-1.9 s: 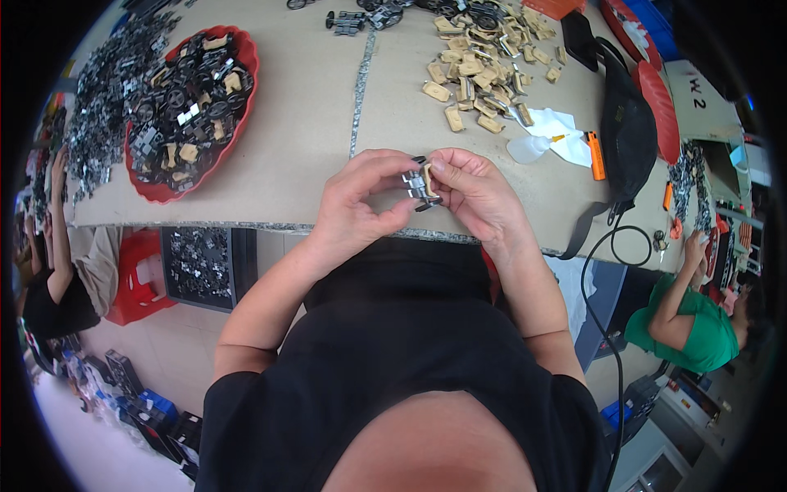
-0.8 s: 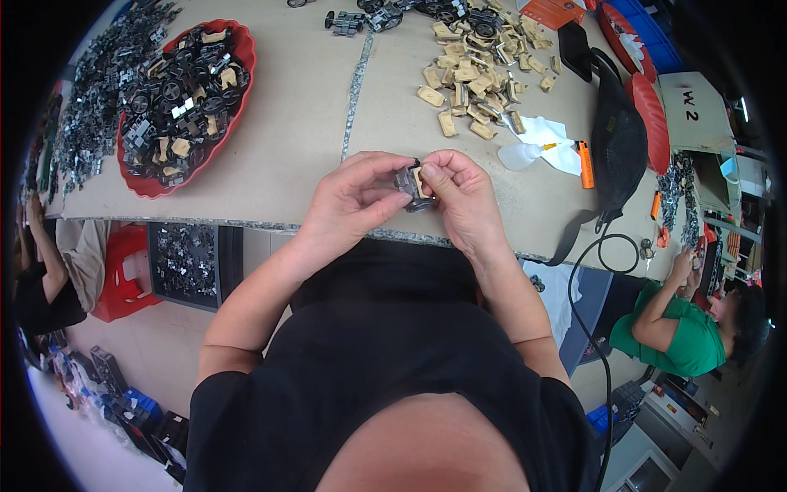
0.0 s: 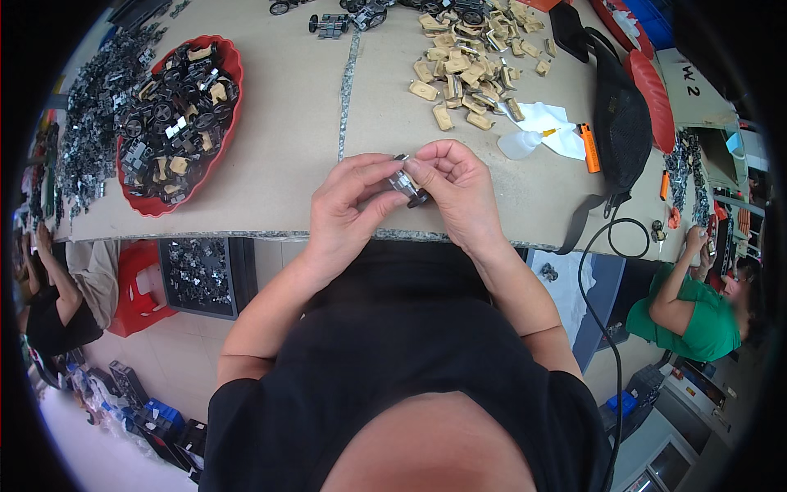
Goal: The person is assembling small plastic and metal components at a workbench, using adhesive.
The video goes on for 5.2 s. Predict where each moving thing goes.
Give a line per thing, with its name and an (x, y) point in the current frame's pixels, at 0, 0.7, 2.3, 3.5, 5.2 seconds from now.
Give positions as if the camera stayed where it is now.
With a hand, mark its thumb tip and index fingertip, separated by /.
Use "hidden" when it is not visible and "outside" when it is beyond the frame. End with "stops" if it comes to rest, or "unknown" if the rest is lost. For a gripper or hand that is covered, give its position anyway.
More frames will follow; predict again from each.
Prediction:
black metal assembly with tan insert: (409, 183) (400, 196) (409, 195) (418, 157) (408, 187)
right hand: (412, 163)/(410, 158) (409, 212)/(407, 184) (411, 212)/(417, 187) (423, 165)/(413, 147) (416, 203)/(418, 179)

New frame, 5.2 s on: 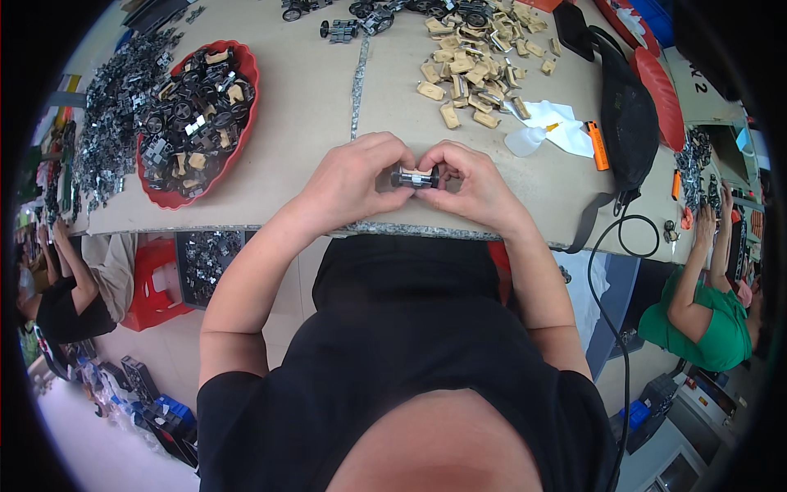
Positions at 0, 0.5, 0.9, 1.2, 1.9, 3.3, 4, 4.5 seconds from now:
black metal assembly with tan insert: (416, 178) (401, 164) hidden hidden hidden hidden hidden hidden
tan rectangular insert: (450, 116) (450, 116) (450, 116) (450, 116) (443, 108) (421, 140) stops
glue bottle with yellow nozzle: (525, 140) (525, 140) (525, 140) (525, 140) (521, 134) (495, 149) (488, 149) (487, 149)
left hand: (403, 191)/(406, 165) (387, 172)/(388, 147) (133, 123)/(130, 123) (120, 113)/(113, 104) (444, 120)/(439, 117) (415, 148)/(418, 127) stops
right hand: (424, 194)/(425, 170) (425, 187)/(424, 152) (425, 179)/(421, 154) (433, 176)/(429, 160) (508, 140)/(528, 122) (495, 148)/(496, 132) (480, 151)/(485, 136) (479, 152)/(485, 138)

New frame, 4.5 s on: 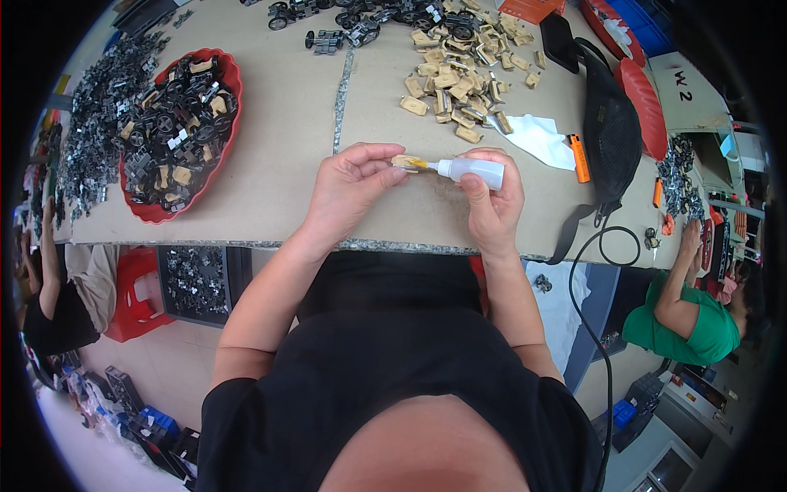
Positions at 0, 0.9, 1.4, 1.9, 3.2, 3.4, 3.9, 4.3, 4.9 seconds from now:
tan rectangular insert: (406, 162) (406, 163) (405, 163) (404, 163) (405, 162) (405, 163) (404, 163) (400, 157) (364, 195)
glue bottle with yellow nozzle: (471, 171) (471, 173) (469, 175) (469, 175) (475, 172) (474, 172) (475, 172) (495, 159) (434, 165)
left hand: (400, 171)/(403, 152) (399, 172)/(403, 152) (399, 173)/(403, 153) (398, 172)/(403, 151) (399, 170)/(403, 150) (398, 172)/(402, 151) (398, 169)/(402, 149) (394, 162)/(400, 147) (417, 173)/(423, 163)
right hand: (463, 174)/(469, 159) (459, 177)/(469, 161) (457, 179)/(469, 162) (456, 178)/(468, 163) (464, 176)/(474, 160) (463, 174)/(472, 160) (463, 174)/(473, 160) (498, 159)/(492, 144) (434, 177)/(436, 162)

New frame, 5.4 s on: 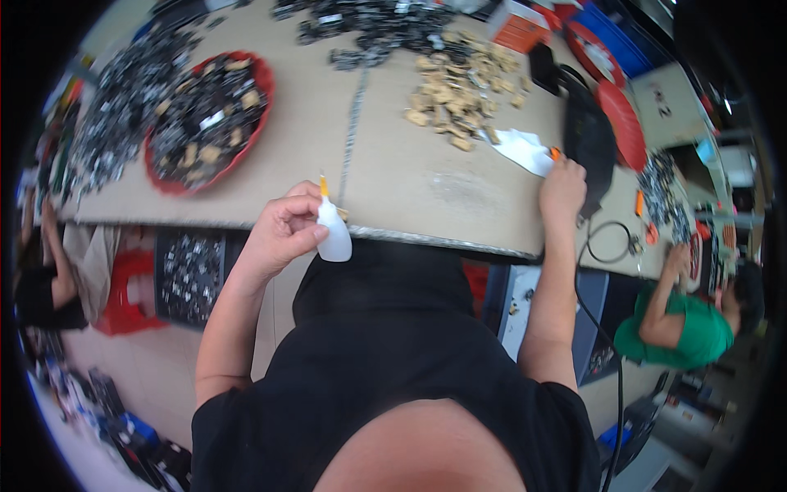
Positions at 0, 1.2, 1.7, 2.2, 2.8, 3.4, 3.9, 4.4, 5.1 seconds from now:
glue bottle with yellow nozzle: (332, 232) (278, 279) (276, 275) (283, 276) (295, 277) stops
orange lighter: (556, 156) (446, 161) (556, 124) (294, 255) (293, 242) stops
white tissue: (521, 150) (413, 167) (548, 105) (542, 116) stops
left hand: (325, 231)/(333, 222) (275, 283)/(272, 283) (275, 279)/(272, 277) (285, 282)/(281, 280) (296, 275)/(294, 274) stops
right hand: (562, 170)/(564, 161) (419, 177)/(434, 150) (528, 132)/(543, 119) (280, 244)/(300, 262) (284, 235)/(297, 233) (285, 236)/(298, 237) stops

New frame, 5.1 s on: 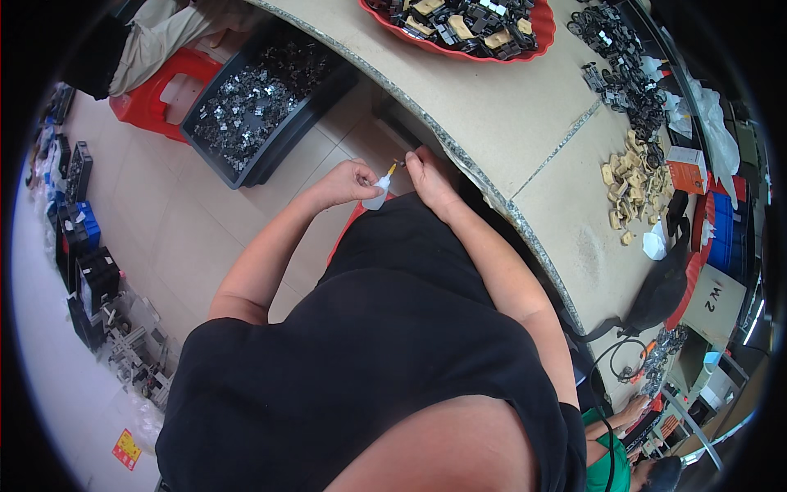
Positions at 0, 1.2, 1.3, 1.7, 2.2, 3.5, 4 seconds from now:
glue bottle with yellow nozzle: (376, 193) (376, 195) (376, 195) (372, 190) (455, 210) (611, 270) (613, 235)
orange lighter: (405, 162) (405, 164) (404, 164) (509, 199) (622, 256) (629, 267) (629, 267)
white tissue: (655, 241) (655, 241) (655, 241) (655, 241) (655, 241) (668, 262) (647, 251)
left hand: (379, 193)/(375, 189) (379, 195)/(375, 191) (378, 195)/(374, 191) (367, 193)/(362, 188) (445, 214)/(454, 197) (616, 273)/(612, 263) (618, 233)/(611, 230)
right hand: (408, 153)/(411, 162) (407, 153)/(409, 162) (407, 153)/(409, 162) (410, 157)/(409, 167) (619, 263)/(622, 251) (665, 275)/(659, 269) (601, 246)/(613, 238)

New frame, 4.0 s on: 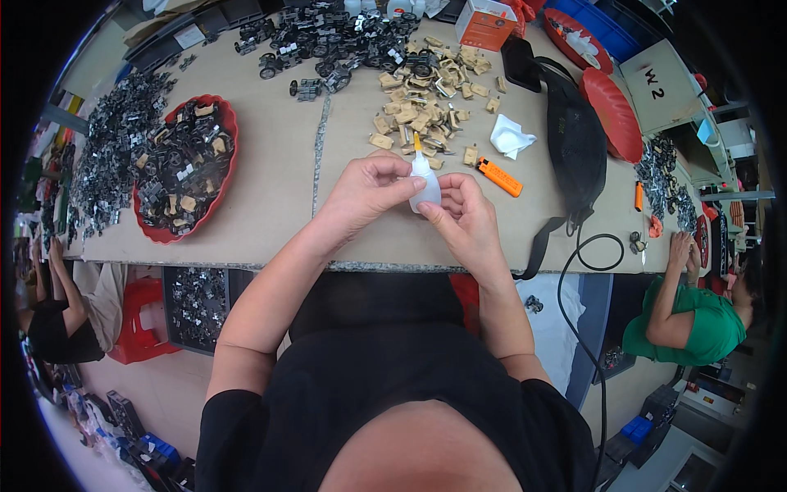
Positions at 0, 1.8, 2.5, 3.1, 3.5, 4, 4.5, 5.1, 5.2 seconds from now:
tan rectangular insert: hidden (383, 204) (382, 200) (380, 197) (380, 195) (384, 193) (417, 199) (427, 191) (429, 191)
glue bottle with yellow nozzle: (424, 183) (439, 200) (436, 196) (439, 197) (465, 183) (478, 177) stops
left hand: (419, 181)/(421, 181) (378, 210)/(383, 193) unknown
right hand: (420, 206)/(433, 183) (438, 202)/(451, 183) (432, 202)/(448, 180) (433, 202)/(451, 181) (462, 189)/(475, 172) (472, 182)/(492, 169) (451, 203)/(431, 186) (452, 198)/(412, 184) (453, 199)/(414, 185)

